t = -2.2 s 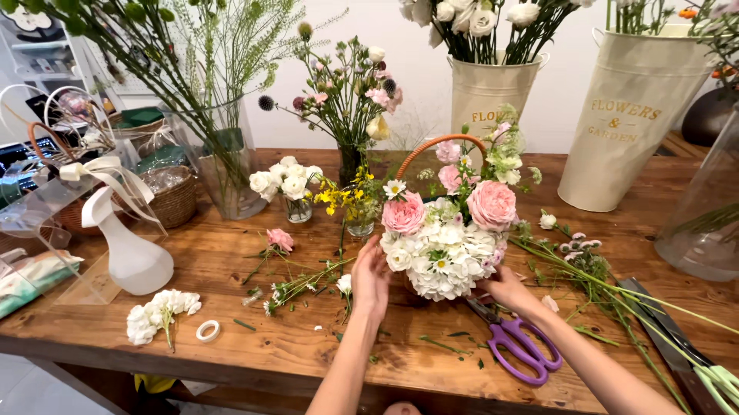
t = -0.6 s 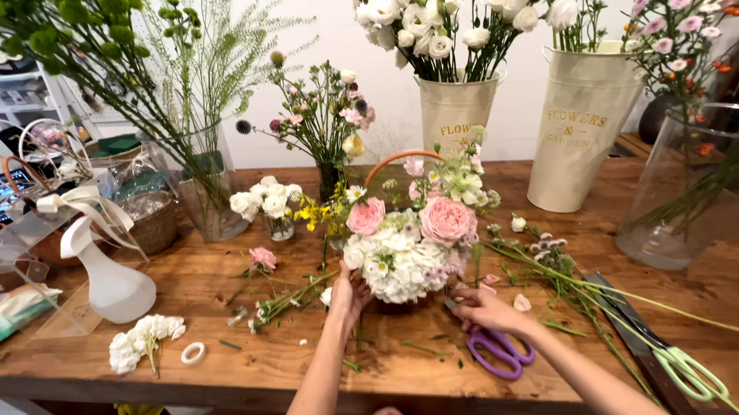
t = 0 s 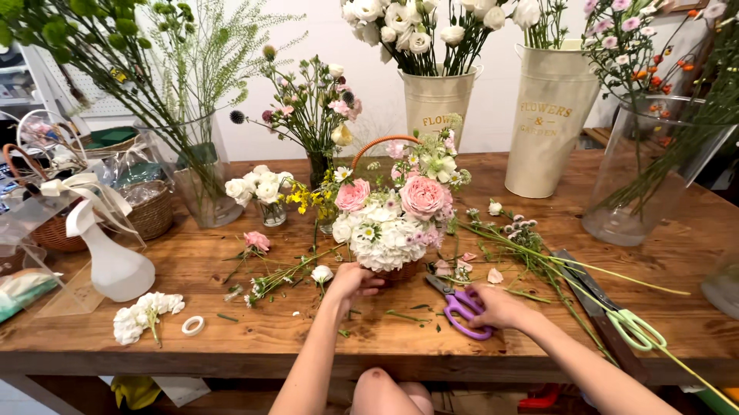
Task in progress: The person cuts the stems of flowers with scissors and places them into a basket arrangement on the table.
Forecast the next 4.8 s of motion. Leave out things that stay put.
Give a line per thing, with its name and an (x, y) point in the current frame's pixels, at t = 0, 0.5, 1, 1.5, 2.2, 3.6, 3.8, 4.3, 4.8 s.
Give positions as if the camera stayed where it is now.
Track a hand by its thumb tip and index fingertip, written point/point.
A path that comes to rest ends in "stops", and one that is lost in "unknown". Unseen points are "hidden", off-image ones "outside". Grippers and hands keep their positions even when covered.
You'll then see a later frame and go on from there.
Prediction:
purple-handled scissors: (457, 303) (500, 310) (538, 312) (541, 284) (577, 256) (557, 275) (544, 285) (528, 286) (523, 282)
short green lace flower sprig: hidden (463, 278) (463, 278) (452, 275) (503, 258) (484, 200) (490, 199) (484, 202) (490, 212)
left hand: (372, 275)/(377, 266) (394, 297)/(399, 294) (432, 300)/(434, 300) (446, 285)/(447, 289) (530, 280)/(533, 274) (510, 219)/(514, 218) (505, 220)/(506, 220) (502, 223)/(501, 227) (497, 225)/(502, 224)
right hand: (467, 326)/(462, 291) (498, 327)/(496, 303) (525, 328)/(523, 304) (533, 299)/(530, 275) (555, 255)/(561, 252) (546, 257)/(532, 277) (547, 256)/(514, 290) (535, 254)/(499, 293) (527, 253)/(495, 287)

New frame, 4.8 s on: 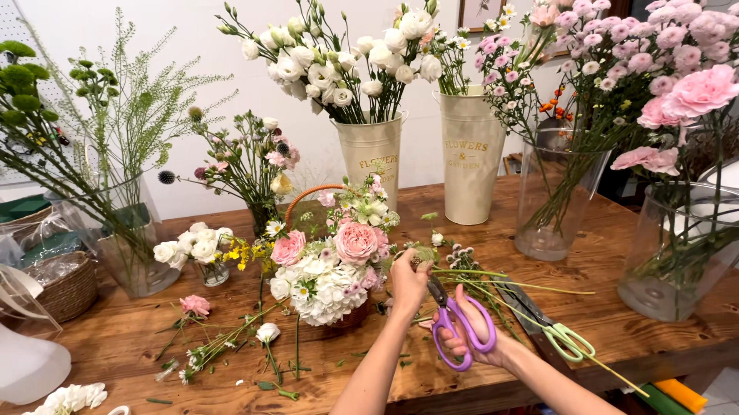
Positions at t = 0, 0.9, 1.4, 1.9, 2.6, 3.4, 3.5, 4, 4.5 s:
purple-handled scissors: (454, 315) (434, 336) (433, 342) (433, 347) stops
short green lace flower sprig: (416, 251) (189, 221) (277, 211) (280, 224) (285, 228) (294, 244) (294, 243) (293, 246) (289, 239)
left hand: (428, 261)/(432, 259) (219, 238)/(217, 234) (277, 235)/(273, 230) (265, 255)/(280, 247) (290, 253)/(299, 247) (289, 260)/(286, 261) (292, 258)/(286, 260) (290, 261)/(289, 262) (285, 260)/(285, 260)
right hand: (458, 284)/(435, 321) (433, 353)/(438, 336) unknown

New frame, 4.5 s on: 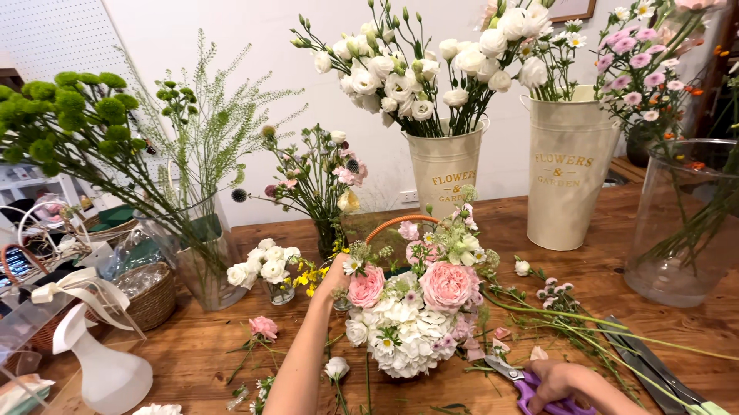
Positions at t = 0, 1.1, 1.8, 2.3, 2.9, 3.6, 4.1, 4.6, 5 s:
short green lace flower sprig: (359, 250) (317, 273) (342, 269) (342, 271) (340, 273) (338, 253) (343, 253) stops
left hand: (355, 272)/(355, 272) (325, 291)/(325, 288) (355, 294)/(355, 290) (359, 294)/(359, 292) (356, 297)/(357, 293) (341, 267)/(338, 264) (367, 274)/(358, 266) (369, 275)/(372, 273) (370, 272)/(373, 274)
right hand: (534, 411)/(521, 369) (517, 397)/(514, 373) (521, 404)/(513, 387) (516, 402)/(511, 387) (509, 399)/(506, 382) (514, 396)/(509, 386) (512, 388)/(507, 374) stops

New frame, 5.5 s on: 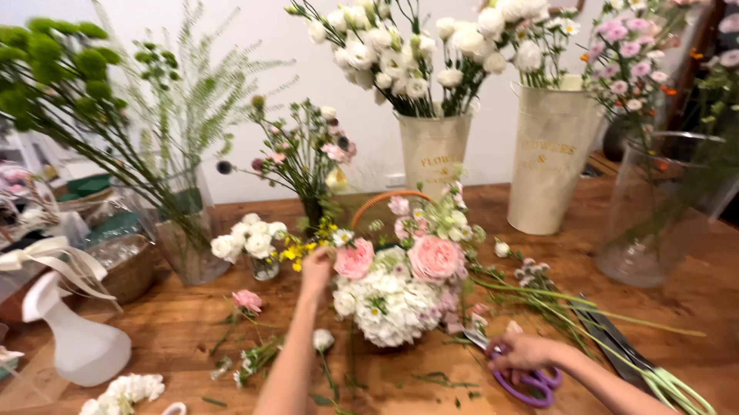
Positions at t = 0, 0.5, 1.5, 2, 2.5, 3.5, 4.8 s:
purple-handled scissors: (508, 363) (502, 354) (568, 335) (611, 303) (642, 339) (690, 349) (679, 331)
long green lace flower stem: (554, 304) (554, 304) (545, 297) (578, 286) (596, 312) (621, 316) (623, 324)
stem of small pink button chrysanthemums: (535, 277) (535, 277) (535, 277) (535, 254) (557, 294) (570, 304) (539, 284)
left hand: (335, 261)/(337, 252) (309, 334)/(311, 333) (421, 368)/(420, 375) (484, 366)/(484, 369) (573, 349)/(567, 333) (537, 284)/(518, 269) (511, 295)/(510, 288)
right hand: (490, 368)/(486, 360) (516, 382)/(512, 345) (565, 345)/(573, 332) (585, 315)/(587, 296) (630, 342)/(631, 346) (668, 367)/(669, 348) (667, 354)/(657, 321)

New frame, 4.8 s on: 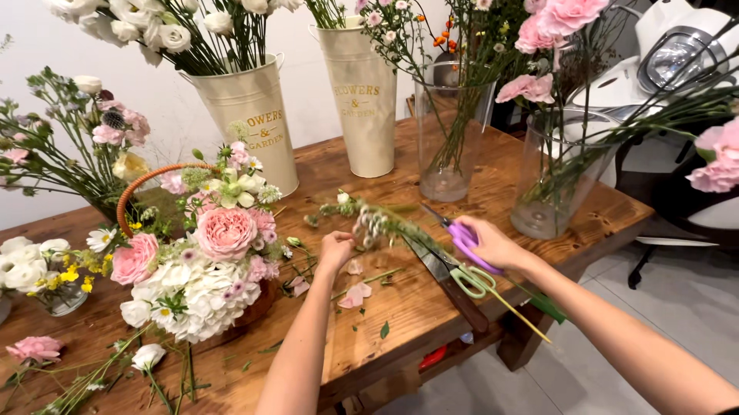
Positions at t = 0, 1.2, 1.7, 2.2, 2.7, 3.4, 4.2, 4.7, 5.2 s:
purple-handled scissors: (461, 235) (434, 249) (408, 239) (402, 250) (407, 252) (409, 274) (402, 268) (401, 276) (401, 276)
long green lace flower stem: (425, 242) (369, 206) stops
stem of small pink button chrysanthemums: (375, 226) (341, 244) (284, 225) (289, 226) (298, 219) (275, 267) (207, 288) outside outside
small sprig of pale pink blooms: hidden hidden hidden hidden hidden hidden hidden (328, 238) (287, 196)
left hand: (354, 243)/(354, 237) (362, 269)/(358, 265) (363, 248)/(359, 246) (369, 252)/(347, 242) (360, 243)/(357, 240) (353, 246)/(349, 251) (354, 236)/(351, 239) (346, 235)/(346, 235) (310, 219)/(318, 225)
right hand: (455, 256)/(448, 232) (424, 262)/(432, 240) (393, 254)/(396, 246) (392, 268)/(396, 248) (391, 270)/(395, 244) (404, 287)/(402, 263) (401, 282)/(401, 259) (343, 244)/(336, 231) (336, 254)/(342, 262)

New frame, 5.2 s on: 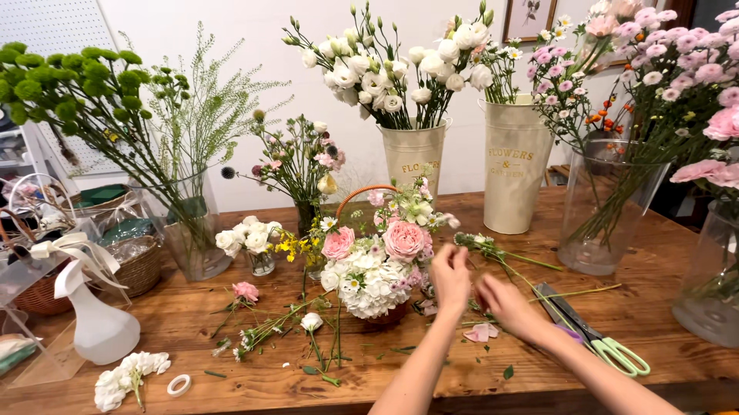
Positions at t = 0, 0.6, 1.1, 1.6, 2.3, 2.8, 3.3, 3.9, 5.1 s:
wicker basket of pink and white flowers: (375, 263) (375, 263) (375, 263) (375, 263) (375, 263) (375, 263) (370, 271) (374, 271) (379, 282)
small sprig of pale pink blooms: (450, 228) (471, 235) (474, 244) (462, 237) (294, 187) (333, 220) (356, 227) (355, 240) (368, 243)
left hand: (465, 251)/(470, 257) (465, 260)/(468, 259) (468, 274)/(466, 271) (451, 266)/(453, 264) (303, 218)/(303, 215) (326, 255)/(323, 251) (338, 257)/(342, 254) (339, 263)/(344, 260) (353, 248)/(356, 249)
right hand: (476, 289)/(479, 299) (470, 263)/(471, 253) (471, 262)/(467, 258) (454, 258)/(449, 261) (447, 313)/(442, 307) (404, 331)/(418, 307) (395, 329)/(406, 321) (412, 320)/(408, 315) (412, 348)/(419, 343)

